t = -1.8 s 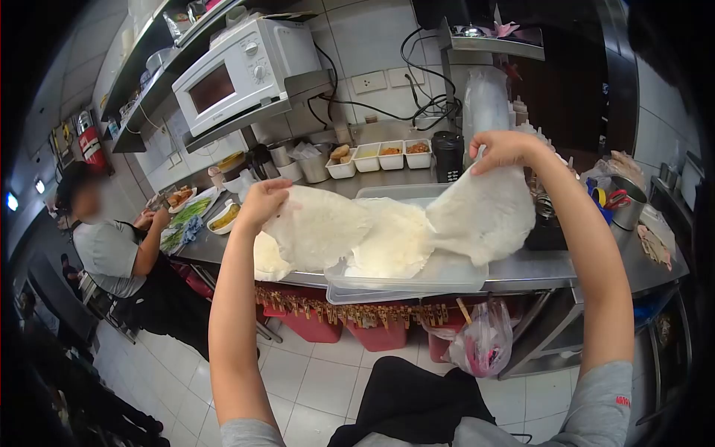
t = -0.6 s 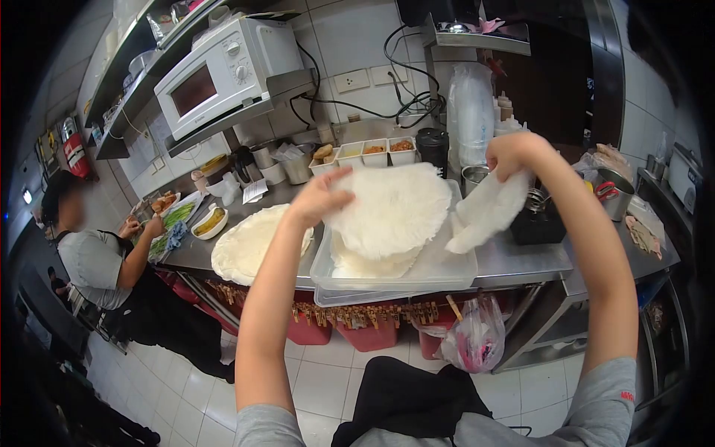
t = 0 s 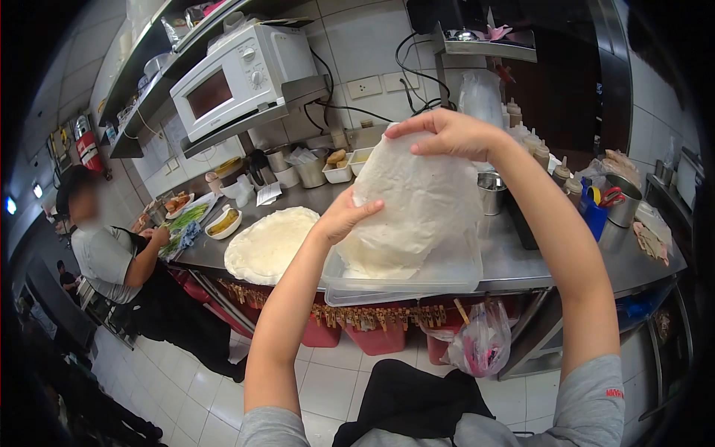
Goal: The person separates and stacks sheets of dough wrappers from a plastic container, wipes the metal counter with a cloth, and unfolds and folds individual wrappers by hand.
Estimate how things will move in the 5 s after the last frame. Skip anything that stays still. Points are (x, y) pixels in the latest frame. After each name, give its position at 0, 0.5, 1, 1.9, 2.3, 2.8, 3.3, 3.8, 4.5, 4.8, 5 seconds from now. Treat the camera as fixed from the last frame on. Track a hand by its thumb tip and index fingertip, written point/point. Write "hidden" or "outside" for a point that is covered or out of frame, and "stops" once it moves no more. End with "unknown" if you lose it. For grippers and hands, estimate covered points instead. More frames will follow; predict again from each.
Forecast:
clear plastic container: (404, 248) (404, 248) (404, 248) (404, 248) (404, 248) (404, 248) (400, 236) (410, 214) (389, 252) stops
clear plastic lid with label: (397, 297) (397, 297) (397, 297) (397, 297) (397, 297) (397, 297) (397, 297) (297, 237) (359, 248) (383, 238) (389, 231)
thin round dough wrapper: (411, 201) (389, 240) (395, 232) (415, 234) (419, 251) (414, 252) (411, 239) (419, 216) hidden hidden hidden
left hand: (383, 200)/(381, 184) (362, 228)/(359, 200) (395, 252)/(377, 224) (371, 210)/(378, 226) (391, 249)/(383, 226) (400, 255)/(403, 237) (313, 277)/(311, 285) (225, 265)/(240, 262) (421, 284)/(418, 261) (380, 276)/(366, 248) (331, 266)/(315, 252)
right hand: (418, 152)/(391, 137) (414, 227)/(414, 192) (408, 219)/(410, 208) (432, 205)/(446, 194) (428, 242)/(418, 228) (428, 249)/(420, 226) (442, 287)/(435, 273) (462, 273)/(456, 259) (432, 220)/(439, 201) (461, 224)/(462, 198) (463, 228)/(460, 205)

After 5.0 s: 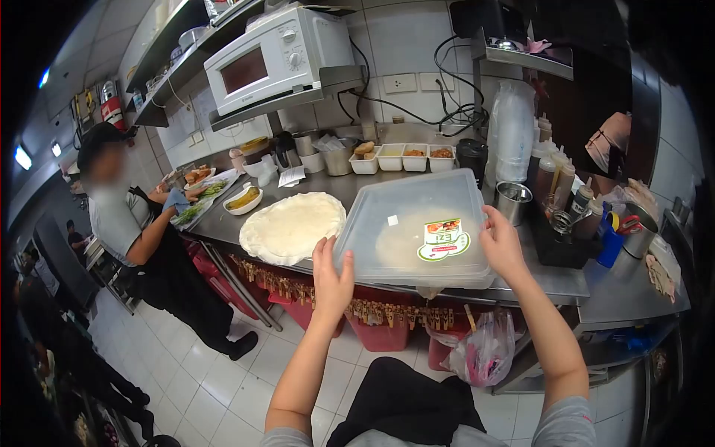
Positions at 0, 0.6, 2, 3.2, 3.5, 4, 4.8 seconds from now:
clear plastic container: (420, 237) (421, 235) (401, 220) (403, 218) stops
clear plastic lid with label: (413, 225) (421, 230) (400, 213) (402, 211) (403, 209) (408, 206) (417, 204)
thin round dough wrapper: hidden (423, 235) (403, 221) hidden hidden hidden hidden
thin round dough wrapper: (292, 227) (292, 227) (270, 198) (470, 296) (459, 291) (457, 295) (459, 302)
left hand: (349, 253)/(335, 238) (348, 250)/(352, 240) (250, 187)/(254, 183) (338, 224)/(333, 226) (343, 221)/(334, 219) (449, 251)/(452, 233) (439, 228)/(459, 212)
right hand: (485, 232)/(484, 209) (487, 238)/(484, 224) (469, 212)/(475, 201) (472, 257)/(470, 247) (457, 261)/(461, 249) (469, 270)/(469, 249) (472, 274)/(463, 257)

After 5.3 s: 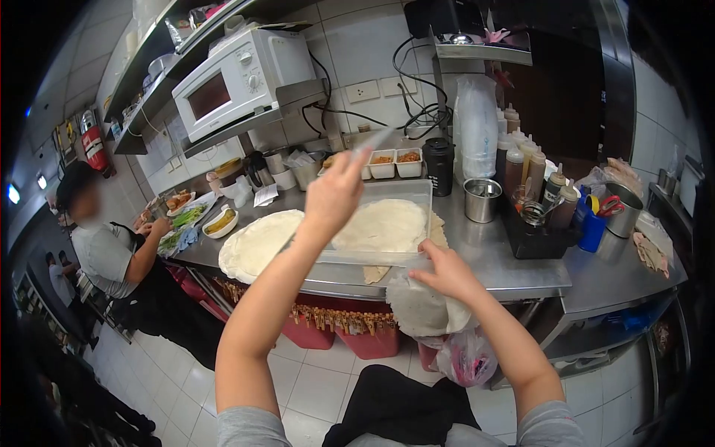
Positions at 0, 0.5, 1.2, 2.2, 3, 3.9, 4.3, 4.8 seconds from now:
clear plastic container: (374, 223) (378, 209) (385, 239) (385, 239) (395, 241) (361, 197) (376, 203) (407, 245)
clear plastic lid with label: (363, 151) (203, 216) (366, 287) (366, 287) (483, 268) (397, 204) (411, 209) (475, 273)
beige wiping cloth: (408, 246) (408, 246) hidden hidden hidden (407, 242) (445, 251) (549, 317)
thin round dough wrapper: (382, 227) (383, 215) (385, 243) hidden hidden hidden hidden hidden
thin round dough wrapper: (427, 304) (429, 290) (452, 326) (390, 233) (405, 244) hidden hidden (415, 250)
left hand: (355, 179)/(368, 150) (190, 241)/(165, 229) (328, 298)/(281, 284) (348, 234)/(343, 212) (387, 301)/(382, 278) (336, 245)/(315, 229) (345, 251)/(327, 237) (390, 301)/(391, 279)
right hand: (415, 269)/(422, 252) (444, 259)/(455, 254) (451, 289)/(456, 276) (423, 214)/(412, 199) (487, 289)/(486, 284) (378, 237)/(404, 219) (421, 241)/(439, 223) (550, 311)/(540, 312)

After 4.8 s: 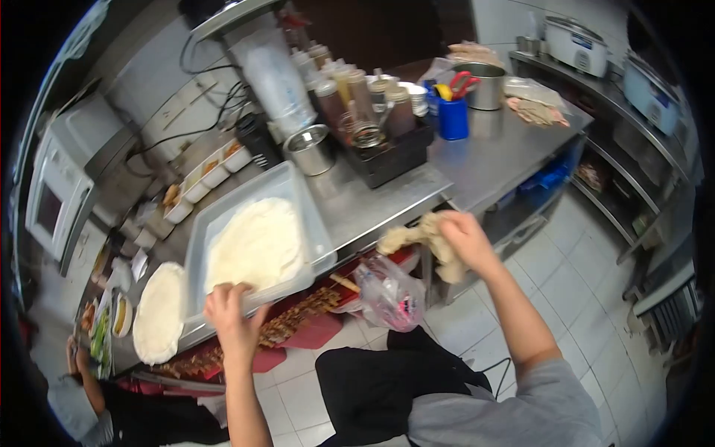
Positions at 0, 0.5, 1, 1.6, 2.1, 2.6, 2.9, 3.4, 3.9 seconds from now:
clear plastic container: (250, 244) (245, 245) (245, 244) (239, 247) (237, 250) (232, 250) stops
clear plastic lid with label: (313, 240) (309, 236) (300, 232) (280, 232) stops
beige wiping cloth: (428, 242) (335, 284) (335, 281) (333, 287) (336, 296) (335, 287) (329, 265) (328, 266) (328, 279)
thin round dough wrapper: (255, 246) (255, 249) (253, 247) (248, 250) (245, 252) (242, 250) stops
left hand: (264, 309)/(247, 289) (314, 286)/(299, 277) (315, 284)/(301, 277) (315, 285)/(300, 278) (314, 283)/(299, 277) (314, 284)/(299, 278) (314, 284)/(298, 278) (313, 281)/(298, 278) (310, 287)/(295, 282)
right hand: (437, 225)/(428, 230) (326, 274)/(322, 261) (317, 263)/(319, 255) (320, 270)/(317, 259) (326, 272)/(319, 262) (314, 262)/(314, 255) (317, 249)/(321, 244) (316, 252)/(319, 246) (310, 259)/(310, 254)

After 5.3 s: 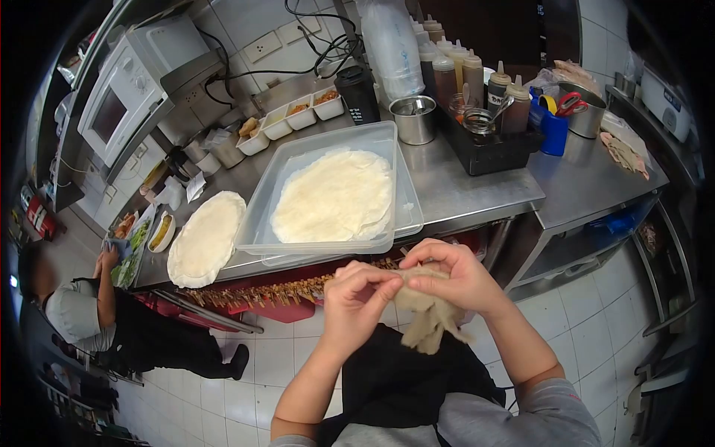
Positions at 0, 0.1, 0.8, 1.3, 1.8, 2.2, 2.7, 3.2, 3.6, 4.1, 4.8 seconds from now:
clear plastic container: (322, 192) (322, 192) (318, 193) (316, 196) (316, 195) (317, 198) (292, 219) (260, 225) (260, 218) (282, 227) (295, 237)
beige wiping cloth: (427, 307) (430, 302) (410, 266) (412, 255) (405, 251) (388, 215) (361, 197) (319, 226) (276, 255) (416, 234) (405, 254)
thin round dough wrapper: (333, 198) (333, 198) (329, 197) (328, 198) (328, 197) (320, 202) (289, 213) (257, 228) (235, 243) (280, 230) (281, 238)
left hand: (398, 281)/(393, 279) (393, 275)/(387, 270) (385, 245)/(380, 243) (385, 245)/(379, 244) (386, 243)/(380, 243) (351, 251)/(342, 262) (238, 263)/(249, 302) (204, 282)/(211, 317) (199, 286)/(205, 317) (177, 304)/(187, 322) (193, 312)/(228, 336)
right hand: (412, 282)/(404, 265) (415, 276)/(411, 269) (396, 228)/(403, 218) (405, 223)/(421, 213) (400, 224)/(416, 219) (401, 225)/(397, 201) (357, 143)/(371, 108) (308, 171)/(309, 123) (262, 266)/(249, 217) (389, 145)/(376, 170) (375, 160)/(369, 155)

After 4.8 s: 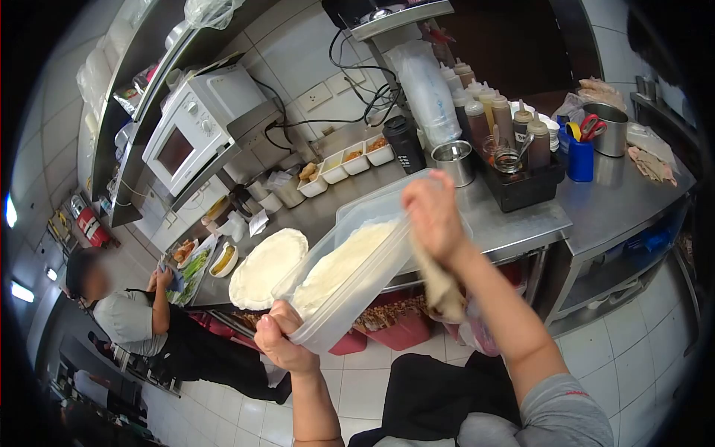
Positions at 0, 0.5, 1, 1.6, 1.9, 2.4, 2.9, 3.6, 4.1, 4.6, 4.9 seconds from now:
clear plastic container: (352, 266) (357, 256) (348, 260) (344, 263) (348, 266) (323, 269) (316, 289) (326, 229) (372, 220) (357, 223) (350, 232)
beige wiping cloth: (438, 279) (370, 351) (461, 277) (413, 295) (437, 256) (382, 355) (426, 281) (473, 230) (479, 244) (438, 261) (438, 261)
thin round dough wrapper: (341, 266) (346, 259) (351, 256) (335, 264) (340, 264) (330, 259) (326, 281) (320, 228) (377, 212) (360, 214) (351, 223)
left hand: (266, 315)/(291, 339) (280, 313)/(301, 336) (242, 303)/(264, 320) (265, 317)/(302, 336) (244, 321)/(274, 343) (337, 298)/(338, 316) (260, 356)/(286, 367) (267, 276)/(280, 296) (445, 258)/(424, 222) (332, 275)/(303, 258) (328, 278)/(302, 260)
right hand: (413, 205)/(409, 202) (359, 299)/(343, 293) (438, 196)/(441, 184) (385, 230)/(381, 220) (417, 190)/(416, 186) (350, 290)/(338, 277) (412, 204)/(411, 197) (500, 174)/(496, 166) (494, 210)/(493, 209) (420, 251)/(430, 209) (435, 240)/(429, 203)

